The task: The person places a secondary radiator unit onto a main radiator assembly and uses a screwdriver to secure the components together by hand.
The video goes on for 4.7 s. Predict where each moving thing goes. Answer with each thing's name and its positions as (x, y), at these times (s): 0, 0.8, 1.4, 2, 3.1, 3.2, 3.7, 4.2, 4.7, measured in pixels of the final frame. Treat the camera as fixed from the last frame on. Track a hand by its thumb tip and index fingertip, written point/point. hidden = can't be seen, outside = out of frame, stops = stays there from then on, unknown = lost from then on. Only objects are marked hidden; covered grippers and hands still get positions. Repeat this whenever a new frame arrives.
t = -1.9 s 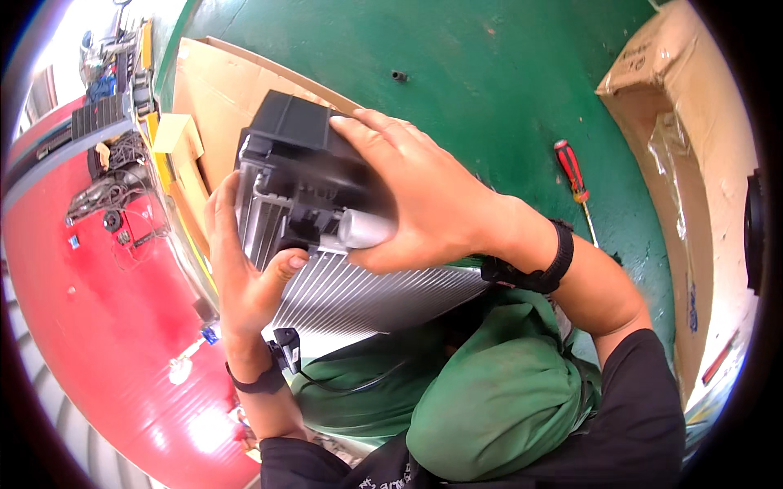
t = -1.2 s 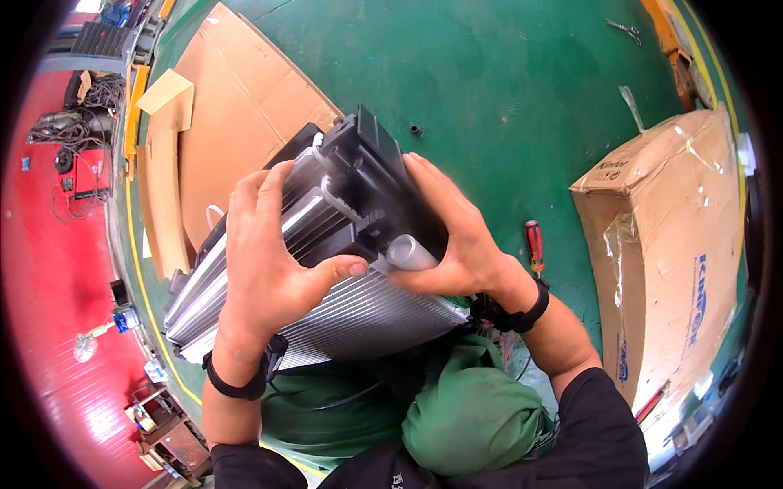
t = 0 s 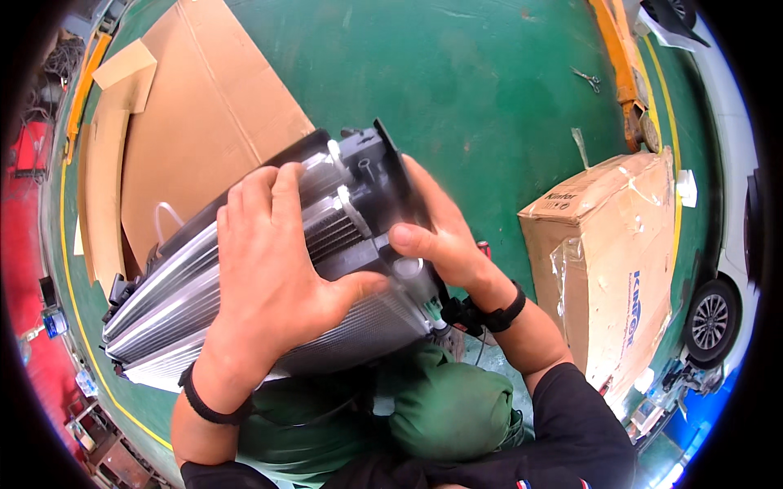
silver and black radiator assembly: (318, 263) (271, 299) (275, 306) (302, 334) (349, 317) stops
left hand: (372, 282)/(291, 166) (360, 261)/(282, 148) (360, 263)/(283, 146) (367, 292)/(288, 170) (371, 335)/(304, 210) (374, 337)/(309, 213) (377, 342)/(312, 214) (376, 334)/(313, 214) (374, 329)/(302, 201)
right hand: (399, 231)/(386, 164) (378, 210)/(376, 159) (371, 210)/(376, 156) (393, 245)/(387, 177) (442, 326)/(404, 198) (441, 326)/(412, 201) (432, 332)/(411, 200) (427, 328)/(412, 199) (415, 316)/(414, 196)

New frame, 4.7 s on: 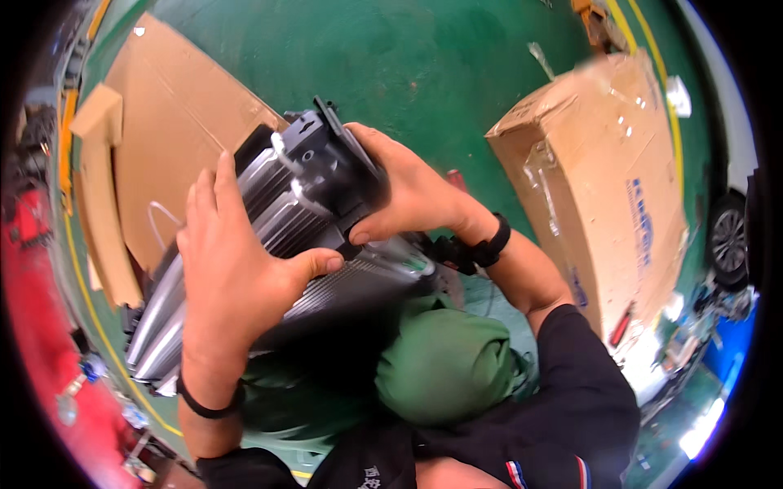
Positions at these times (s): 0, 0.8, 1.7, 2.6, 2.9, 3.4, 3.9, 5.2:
silver and black radiator assembly: (294, 251) (324, 220) (284, 232) (270, 252) (257, 265) (263, 264) (285, 252) (262, 209)
left hand: (317, 261)/(222, 157) (304, 269)/(200, 167) (311, 249)/(212, 150) (322, 239)/(249, 132) (313, 232)/(243, 135) (305, 233)/(237, 145) (311, 229)/(247, 129) (136, 132)/(134, 113)
right hand: (355, 242)/(338, 133) (344, 255)/(361, 143) (324, 224)/(333, 118) (527, 224)/(490, 244) (343, 262)/(377, 262) (318, 277)/(323, 270) (395, 161)/(396, 125) (370, 237)/(365, 219)

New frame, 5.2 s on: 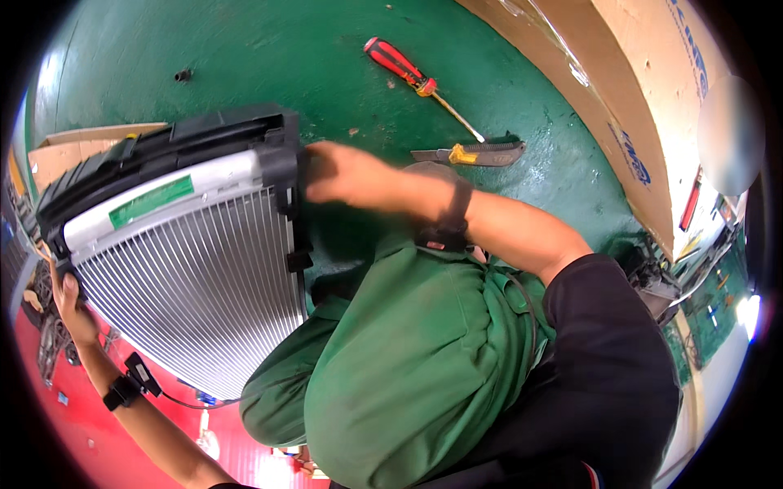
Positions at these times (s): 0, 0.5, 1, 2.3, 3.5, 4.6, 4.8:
silver and black radiator assembly: (184, 238) (180, 238) (180, 241) (188, 272) (176, 220) (193, 235) (189, 235)
red and black handled screwdriver: (423, 86) (423, 86) (423, 86) hidden hidden (394, 59) (362, 23)
left hand: (65, 274)/(59, 250) (60, 283)/(65, 259) (53, 295)/(59, 271) (76, 332)/(72, 296) (81, 325)/(74, 288) (81, 264)/(75, 226) (78, 269)/(73, 231)
right hand: (309, 190)/(302, 161) (289, 207)/(297, 174) (288, 210)/(293, 175) (299, 215)/(290, 112) (295, 141)/(258, 137) (402, 77)/(400, 47) outside

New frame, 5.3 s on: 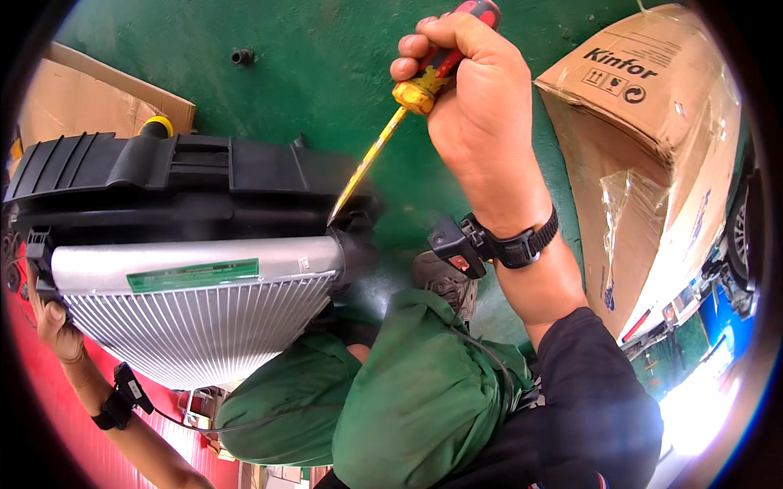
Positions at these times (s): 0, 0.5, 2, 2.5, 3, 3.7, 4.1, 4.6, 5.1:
silver and black radiator assembly: (190, 257) (193, 259) (193, 262) (193, 259) (194, 254) (199, 248) (188, 288) (178, 299) (170, 300)
red and black handled screwdriver: (418, 93) (359, 103) (428, 99) (377, 82) (366, 82) (457, 172) (410, 263) stops
left hand: (47, 305)/(42, 253) (48, 316)/(39, 267) (52, 314)/(39, 272) (48, 313)/(38, 268) (45, 309)/(39, 261) (56, 277)/(49, 219) (57, 255)/(52, 188) (67, 251)/(48, 177) (69, 243)/(52, 171)
right hand: (428, 31)/(429, 27) (357, 32)/(378, 38) (439, 34)/(432, 47) (371, 14)/(383, 24) outside/(366, 5) (444, 177)/(445, 134) (370, 222)/(327, 215) (407, 215)/(347, 201) unknown

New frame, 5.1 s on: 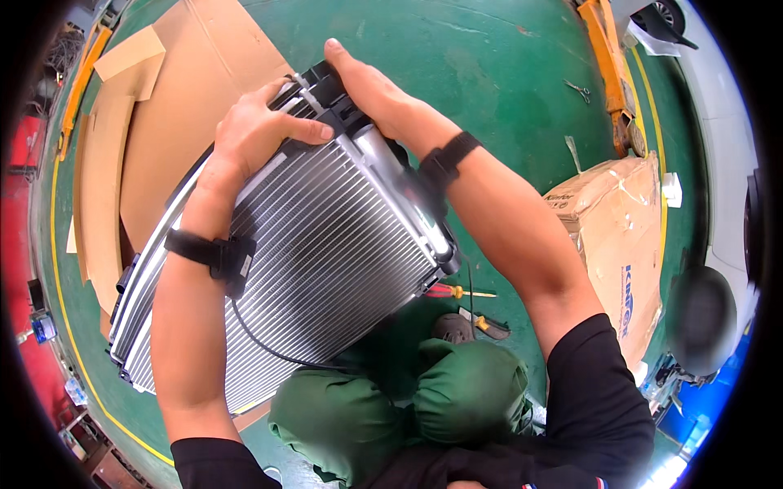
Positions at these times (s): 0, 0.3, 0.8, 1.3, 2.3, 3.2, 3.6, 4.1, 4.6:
silver and black radiator assembly: (294, 244) (289, 245) (283, 250) (287, 260) (304, 226) (312, 240) (371, 261) (401, 250) (391, 230)
red and black handled screwdriver: (455, 291) (455, 291) (455, 291) (455, 291) (455, 291) (466, 289) (494, 287) (601, 200) (594, 175)
left hand: (317, 132)/(298, 90) (310, 139)/(292, 93) (317, 129)/(301, 91) (320, 108)/(294, 89) (280, 88)/(259, 91) (259, 85)/(251, 83) (347, 138)/(336, 125) (354, 136)/(337, 132) (367, 143)/(349, 130)
right hand: (327, 48)/(320, 93) (328, 49)/(337, 89) (368, 105)/(386, 112) (360, 117)/(379, 138) (436, 151)/(431, 145) (455, 301)/(459, 281) (474, 293)/(475, 282) (580, 243)/(576, 241) (605, 238)/(607, 219)

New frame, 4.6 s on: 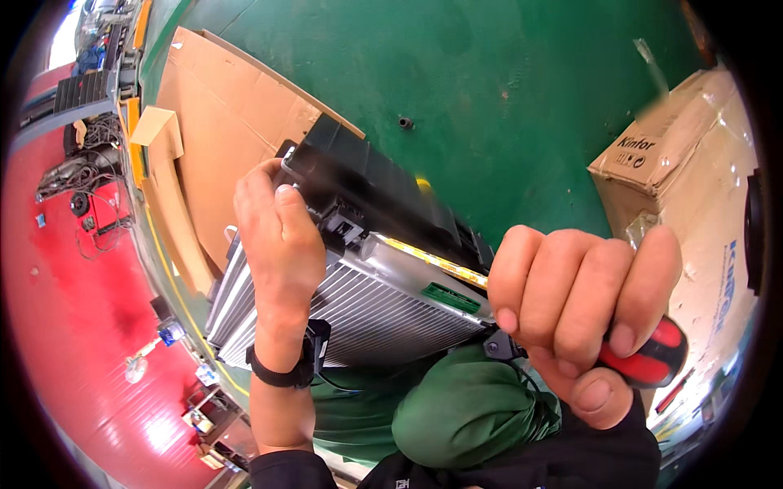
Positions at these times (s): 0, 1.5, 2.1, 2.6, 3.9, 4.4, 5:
silver and black radiator assembly: (349, 263) (322, 294) (323, 292) (328, 292) stops
red and black handled screwdriver: (526, 297) (194, 425) (209, 427) (263, 402) (359, 374) (346, 363) (292, 416)
left hand: (283, 187)/(280, 167) (298, 161)/(294, 162) (296, 161)/(291, 159) (294, 159)/(291, 151) (297, 155)/(292, 156) (296, 154)/(291, 147) (298, 156)/(292, 157)
right hand: (568, 405)/(629, 334) (319, 450)/(341, 466) (308, 448)/(346, 448) (324, 418)/(313, 397) outside outside (450, 464)/(482, 469)

